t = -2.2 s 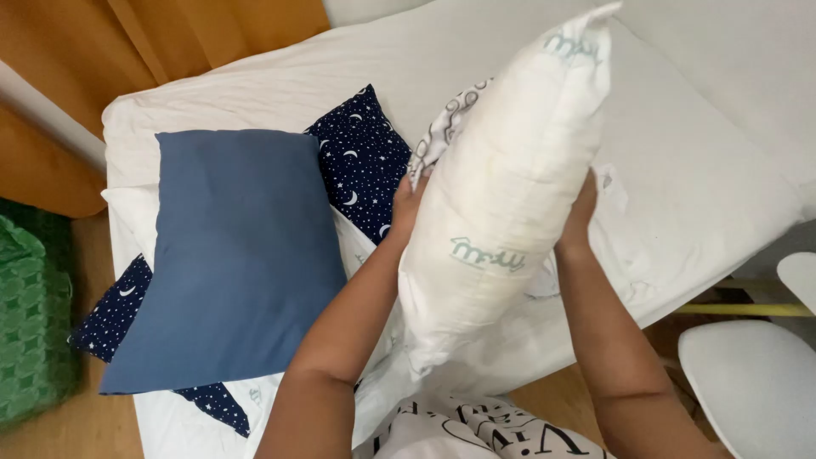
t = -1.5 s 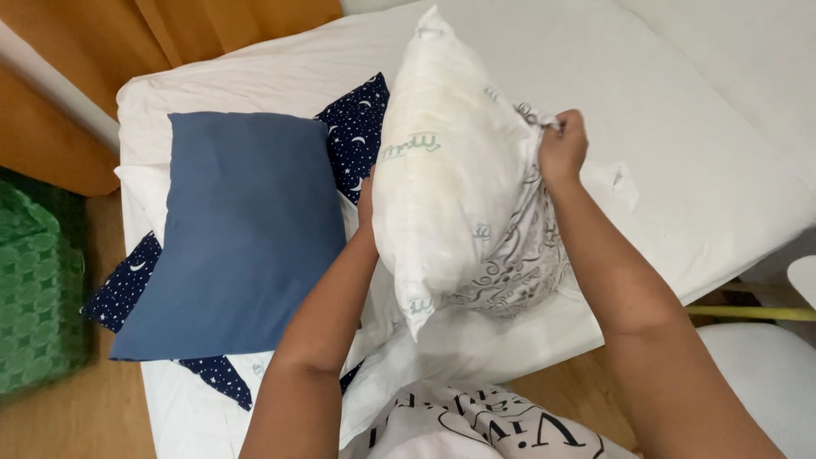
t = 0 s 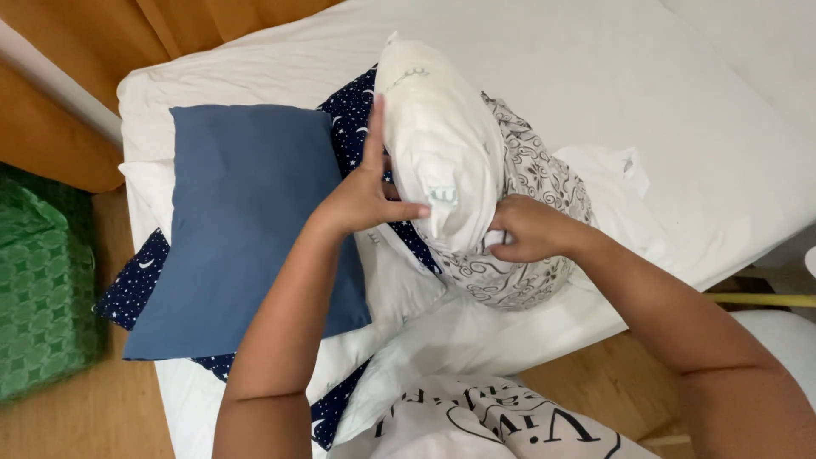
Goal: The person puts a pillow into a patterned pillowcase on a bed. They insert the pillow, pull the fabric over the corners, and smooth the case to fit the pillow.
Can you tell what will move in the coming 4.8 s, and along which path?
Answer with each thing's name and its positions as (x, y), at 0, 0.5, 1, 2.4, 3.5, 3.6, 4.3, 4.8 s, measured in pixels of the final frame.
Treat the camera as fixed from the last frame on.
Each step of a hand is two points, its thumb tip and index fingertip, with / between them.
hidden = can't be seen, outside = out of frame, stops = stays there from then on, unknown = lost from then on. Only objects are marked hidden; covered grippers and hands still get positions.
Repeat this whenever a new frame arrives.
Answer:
white pillow with green logos: (440, 140) (445, 139) (418, 158) (399, 151) (424, 150) (426, 138) (438, 216) (416, 285)
white pillowcase with brown swirls: (529, 223) (522, 239) (507, 252) (492, 239) (513, 247) (497, 250) (536, 252) (526, 251)
left hand: (424, 209)/(380, 95) (457, 199)/(445, 158) (444, 207)/(461, 187) (370, 245)/(377, 246) (421, 270)/(430, 262) (393, 234)/(394, 225) (458, 194)/(463, 171) (478, 237)/(491, 193)
right hand: (494, 252)/(470, 234) (474, 233)/(470, 226) (476, 199)/(483, 195) (516, 159)/(507, 153) (536, 154)/(529, 162) (541, 164)/(530, 173) (530, 135)/(525, 137) (467, 154)/(454, 158)

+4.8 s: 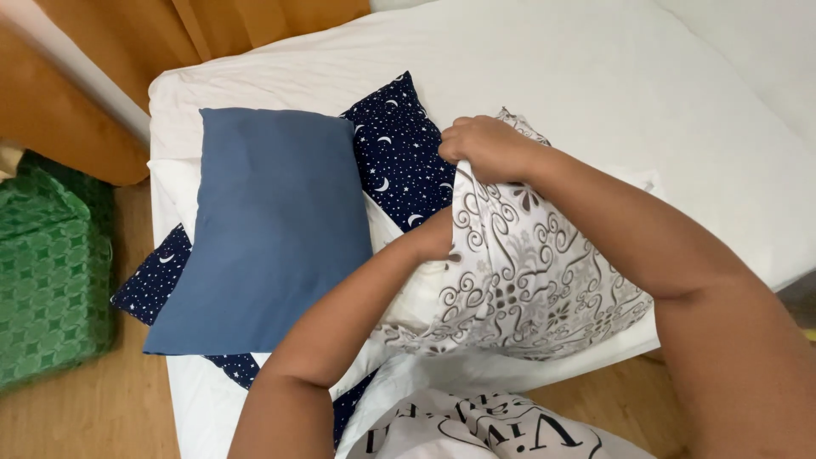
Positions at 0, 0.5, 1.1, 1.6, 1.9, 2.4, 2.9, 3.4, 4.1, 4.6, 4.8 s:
white pillow with green logos: (418, 291) (380, 255) (361, 279) (346, 280) (378, 264) (391, 245) (432, 255) (445, 245) (431, 235) (443, 238) (443, 245)
white pillowcase with brown swirls: (529, 261) (483, 245) (474, 250) (498, 231) (462, 230) (486, 213) (504, 206) (508, 209) stops
left hand: (482, 246)/(496, 203) (413, 170)/(350, 132) (406, 186)/(410, 169) (350, 168)/(356, 157) (337, 193)/(331, 187) (344, 181)/(352, 179) (405, 202)/(371, 198) (406, 193)/(396, 215) (369, 218)/(356, 208) (388, 263)/(366, 251) (397, 276)/(382, 262)
right hand: (474, 164)/(461, 167) (498, 201)/(506, 132) (572, 270)/(569, 220) (653, 133)/(651, 123) (506, 177)/(505, 154) (418, 238)/(424, 191) (450, 209)/(454, 198) (446, 219)/(471, 190) (440, 211)/(467, 195) (458, 220)/(485, 206) (457, 224)/(486, 211)

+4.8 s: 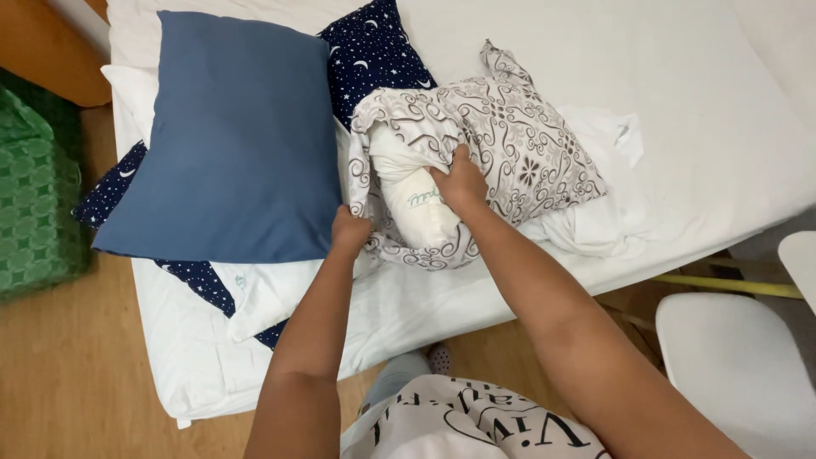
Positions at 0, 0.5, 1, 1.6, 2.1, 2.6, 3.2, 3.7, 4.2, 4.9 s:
white pillow with green logos: (412, 191) (423, 175) (391, 202) (385, 200) (414, 213) (410, 201) (399, 213) hidden hidden hidden
white pillowcase with brown swirls: (485, 159) (487, 168) (462, 167) (448, 163) (448, 165) (443, 161) (445, 165) (439, 172) (440, 181) (438, 182)
left hand: (367, 223)/(353, 209) (372, 222)/(355, 203) (362, 216)/(363, 176) (358, 212)/(375, 197) (371, 197)/(391, 185) (351, 225)/(374, 189) (360, 224)/(368, 205) (346, 191)/(336, 155) (357, 187)/(354, 182) (383, 135)/(393, 127)
right hand: (427, 169)/(457, 158) (448, 152)/(467, 142) (399, 174)/(428, 164) (365, 253)/(373, 242) (413, 271)/(428, 265) (440, 257)/(446, 242) (448, 252)/(461, 252) (448, 273)/(461, 258) (415, 248)/(421, 224) (428, 240)/(433, 223)

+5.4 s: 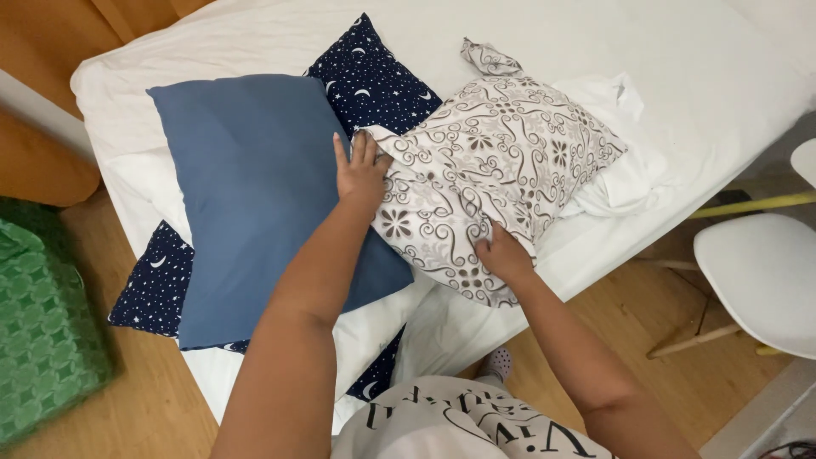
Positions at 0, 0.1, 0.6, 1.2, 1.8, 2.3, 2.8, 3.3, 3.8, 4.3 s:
white pillowcase with brown swirls: (482, 181) (482, 181) (482, 183) (493, 193) (487, 197) (475, 203) (476, 206) (468, 204) (456, 203) (461, 192)
left hand: (379, 173)/(392, 148) (375, 165)/(380, 144) (368, 171)/(342, 149) (416, 170)/(419, 149) (349, 216)/(360, 203) (343, 199)/(351, 161) (343, 215)/(363, 199) (318, 149)/(316, 144) (315, 177)/(300, 159) (394, 203)/(350, 212)
right hand: (482, 239)/(492, 220) (486, 235)/(491, 226) (502, 215)/(501, 207) (473, 232)/(478, 235) (469, 241)/(483, 222) (497, 316)/(519, 293) (567, 286)/(569, 283) (461, 360)/(453, 349) (447, 299)/(460, 263) (419, 301)/(444, 257)

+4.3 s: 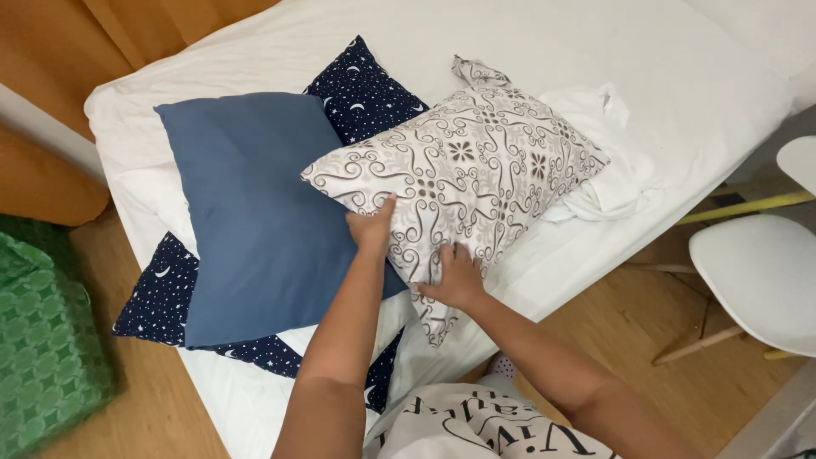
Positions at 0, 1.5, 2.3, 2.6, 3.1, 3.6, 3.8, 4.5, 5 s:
white pillowcase with brown swirls: (456, 185) (671, 172) (591, 122) (570, 108) (534, 122) (533, 122) (555, 109) (610, 79) (613, 80)
left hand: (392, 197)/(350, 208) (470, 202)/(454, 195) (515, 123)/(482, 97) (607, 144)/(585, 111) (575, 155)/(555, 127) (542, 173)/(492, 194) (542, 160)/(500, 202) (599, 51)/(599, 13) (619, 69)/(627, 36)
right hand: (417, 292)/(442, 249) outside (713, 110)/(712, 113) (615, 162)/(619, 141) (624, 101)/(630, 107) (624, 81)/(616, 83) (660, 67)/(650, 52) (711, 83)/(695, 49) (722, 11)/(724, 1)

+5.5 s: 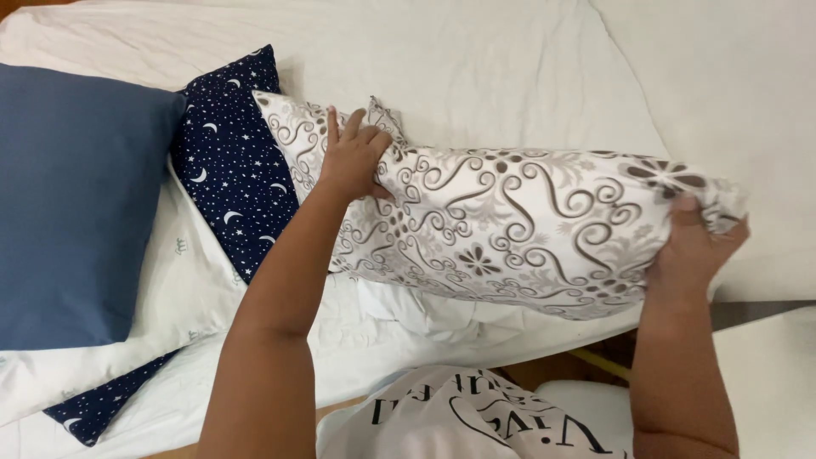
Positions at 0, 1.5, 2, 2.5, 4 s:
white pillowcase with brown swirls: (485, 217) (490, 236) (489, 211) (489, 227) (483, 64)
left hand: (383, 207)/(386, 139) (368, 213)/(375, 182) (430, 215)/(440, 163) (425, 220)/(440, 194) (417, 218)/(410, 196)
right hand: (681, 192)/(694, 183) (538, 221)/(557, 188) (523, 205)/(524, 179) (514, 232)/(514, 196) (527, 55)/(537, 42)

